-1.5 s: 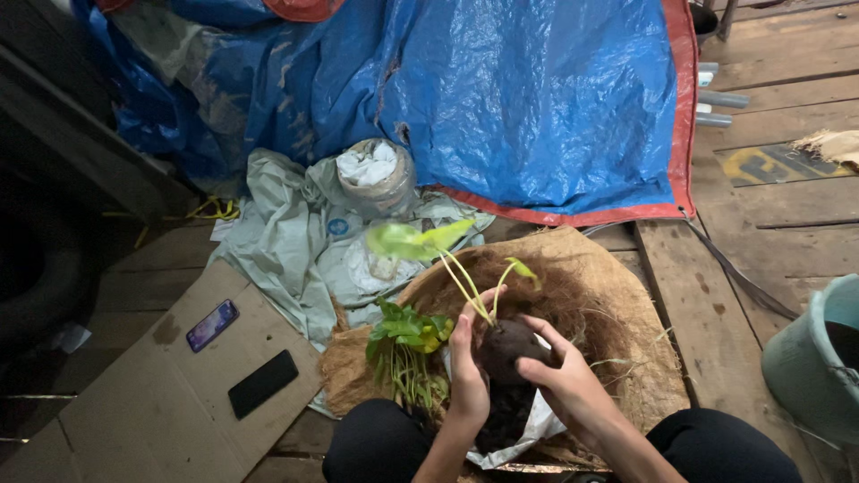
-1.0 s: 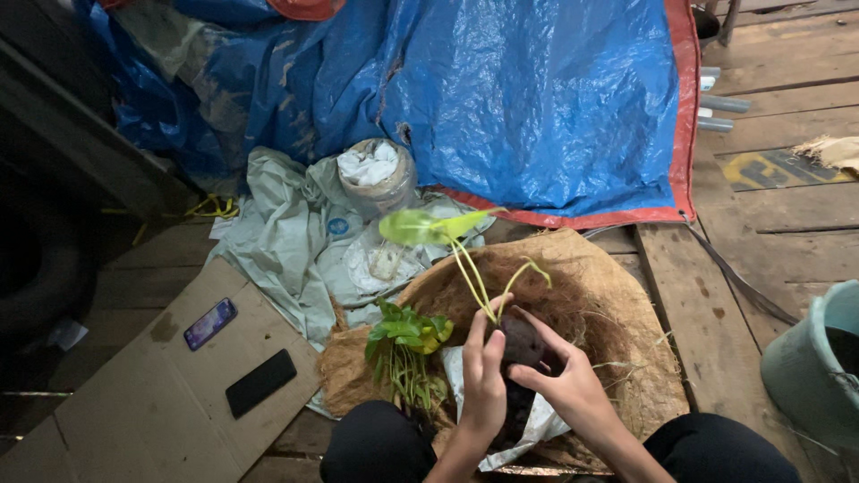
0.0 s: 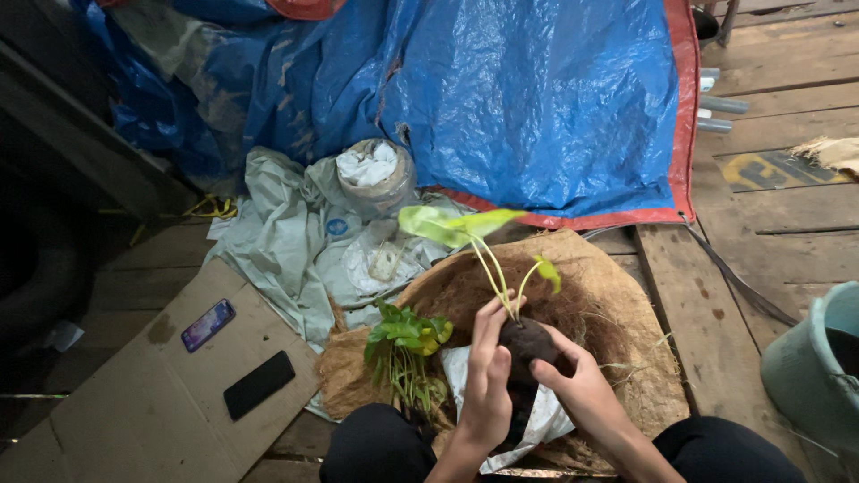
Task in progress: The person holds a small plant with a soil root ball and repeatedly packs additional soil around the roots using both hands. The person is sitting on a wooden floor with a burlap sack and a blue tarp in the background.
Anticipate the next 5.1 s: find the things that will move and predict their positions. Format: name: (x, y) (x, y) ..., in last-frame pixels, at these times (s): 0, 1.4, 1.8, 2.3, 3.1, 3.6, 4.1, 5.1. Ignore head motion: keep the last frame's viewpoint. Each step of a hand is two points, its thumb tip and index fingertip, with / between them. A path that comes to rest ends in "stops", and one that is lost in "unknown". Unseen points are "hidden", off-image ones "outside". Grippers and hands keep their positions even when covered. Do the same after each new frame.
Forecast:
small leafy plant with soil root ball: (523, 339) (474, 346) (467, 346) (465, 348) (464, 346) (465, 345) (461, 346) (447, 343)
small clump of dark soil: hidden hidden (519, 336) (551, 323) (526, 326) (521, 331) (517, 333) (520, 342)
left hand: (503, 345)/(521, 304) (437, 322)/(478, 320) (427, 319)/(470, 316) (425, 321)/(466, 318) (429, 322)/(465, 317) (430, 321)/(465, 318) (426, 322)/(461, 317) (411, 321)/(446, 314)
right hand: (532, 363)/(520, 325) (523, 403)/(517, 390) (514, 348)/(509, 332) (564, 322)/(544, 303) (543, 323)/(519, 311) (535, 327)/(523, 310) (529, 329)/(513, 319) (533, 330)/(510, 321)

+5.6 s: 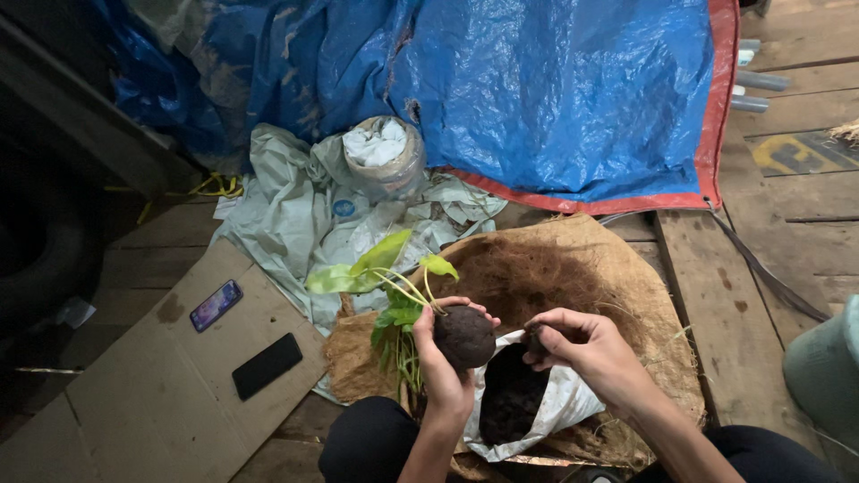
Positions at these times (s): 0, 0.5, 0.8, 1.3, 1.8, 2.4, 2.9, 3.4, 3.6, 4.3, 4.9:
small clump of dark soil: (536, 339) (535, 330) (533, 330) (529, 337) (528, 319) (538, 315) (533, 317) (529, 322) (531, 322) (534, 317) (527, 328)
right hand: (541, 331)/(526, 329) (538, 326)/(526, 314) (537, 328)/(523, 320) (532, 332)/(518, 329) (533, 334)/(521, 313) (530, 333)/(524, 311) (538, 330)/(526, 301) (530, 342)/(521, 309) (531, 339)/(523, 310) (534, 332)/(524, 310) (529, 340)/(520, 322)

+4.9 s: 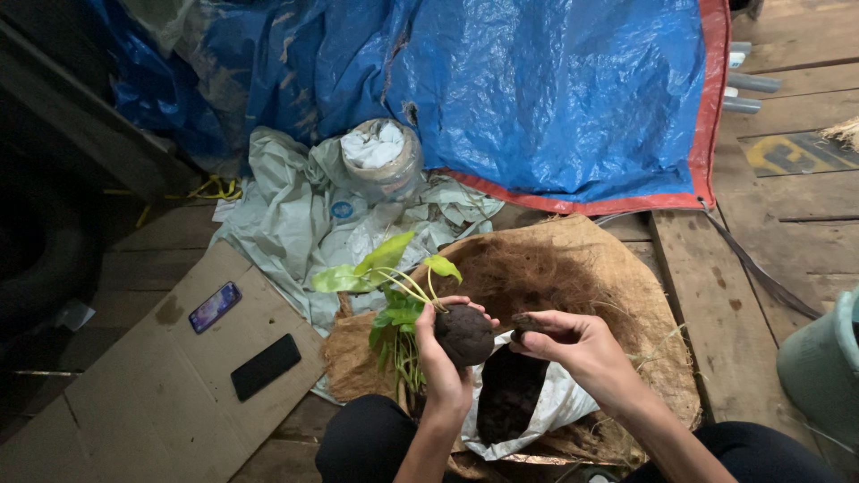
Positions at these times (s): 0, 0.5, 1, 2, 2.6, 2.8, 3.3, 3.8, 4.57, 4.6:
small leafy plant with soil root ball: (462, 331) (461, 331) (470, 334) (481, 337) (483, 337) (481, 337) (488, 342) (485, 339) stops
small clump of dark soil: (525, 327) (517, 335) (538, 316) (518, 331) hidden hidden hidden hidden hidden hidden
left hand: (424, 307)/(463, 301) (424, 306)/(462, 302) (430, 308)/(473, 304) (444, 315)/(481, 310) (444, 313)/(482, 311) (442, 313)/(478, 309) (453, 317)/(490, 316) (451, 315)/(487, 312) (444, 313)/(480, 310) (444, 313)/(480, 310)
right hand: (527, 339)/(518, 322) (524, 337)/(511, 321) (545, 314)/(529, 303) (520, 357)/(515, 320) (520, 358)/(522, 307) (521, 359)/(516, 324) (518, 358)/(515, 333) (512, 371)/(504, 340) (517, 362)/(508, 327) (518, 359)/(511, 324)

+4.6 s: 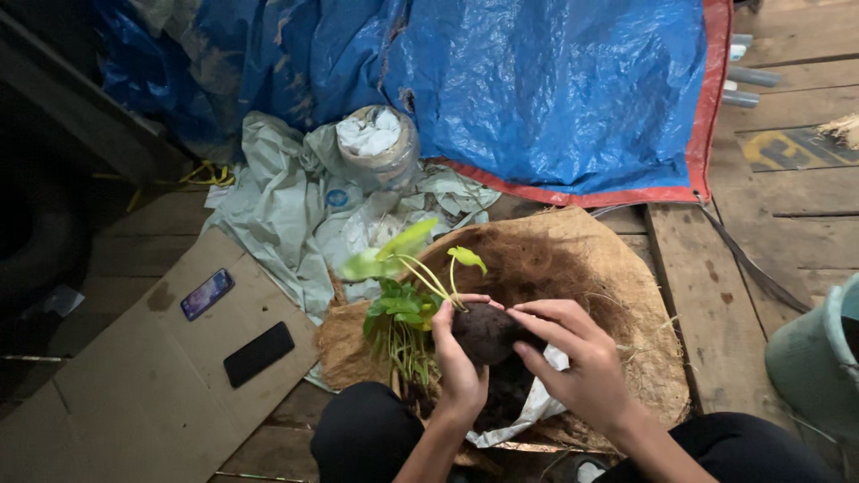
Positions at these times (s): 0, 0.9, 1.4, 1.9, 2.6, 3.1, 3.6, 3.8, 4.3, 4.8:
right hand: (517, 351)/(511, 315) (513, 360)/(509, 324) (513, 364)/(511, 324) (512, 356)/(504, 323) (515, 358)/(503, 327) (513, 369)/(503, 337) (511, 374)/(501, 335) (527, 352)/(523, 312) (514, 362)/(510, 323) (523, 354)/(521, 315)

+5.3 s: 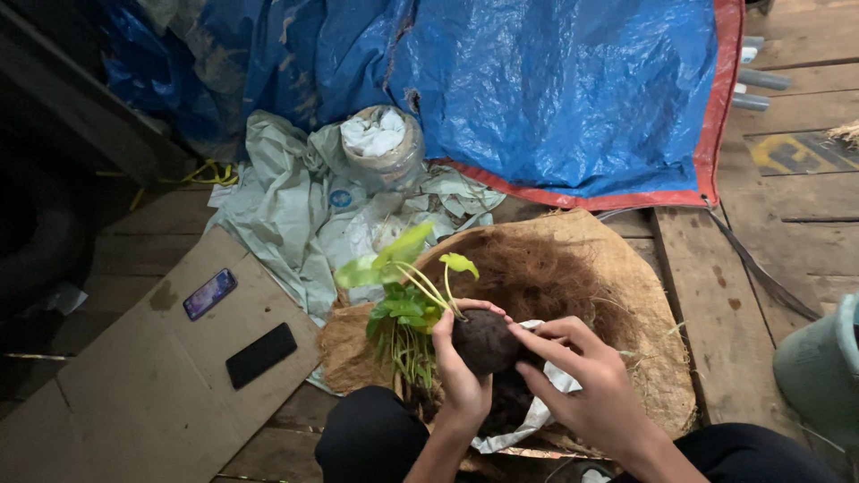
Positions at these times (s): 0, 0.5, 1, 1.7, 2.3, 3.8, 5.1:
right hand: (520, 373)/(514, 331) (523, 371)/(510, 339) (529, 367)/(511, 340) (532, 347)/(522, 314) (526, 355)/(516, 312) (511, 356)/(516, 300) (517, 357)/(513, 320)

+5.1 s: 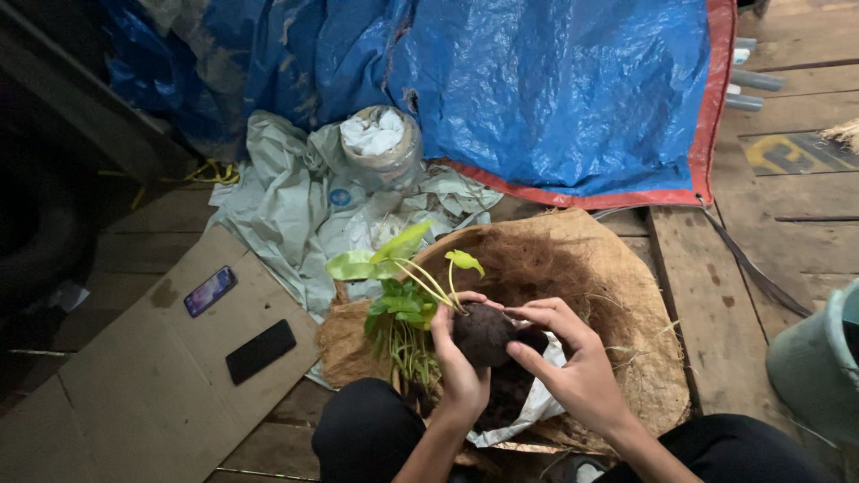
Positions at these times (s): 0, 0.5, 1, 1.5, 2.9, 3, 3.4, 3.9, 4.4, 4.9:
small leafy plant with soil root ball: (479, 331) (487, 329) (517, 344) (522, 352) (534, 349) (535, 349) (532, 349) (518, 372) (536, 344) (520, 359)
left hand: (440, 306)/(478, 301) (448, 305)/(487, 307) (485, 317)/(518, 305) (477, 329)/(478, 288) (485, 317)/(496, 286) (489, 318)/(500, 288) (489, 318)/(509, 290) (466, 333)/(498, 313) (472, 322)/(493, 301) (477, 322)/(514, 297)
right hand: (512, 353)/(509, 316) (514, 346)/(514, 310) (513, 335)/(525, 275) (500, 339)/(495, 338) (509, 336)/(513, 330) (513, 335)/(515, 329) (508, 352)/(514, 317) (490, 373)/(489, 344) (545, 310)/(525, 318) (508, 362)/(504, 319)

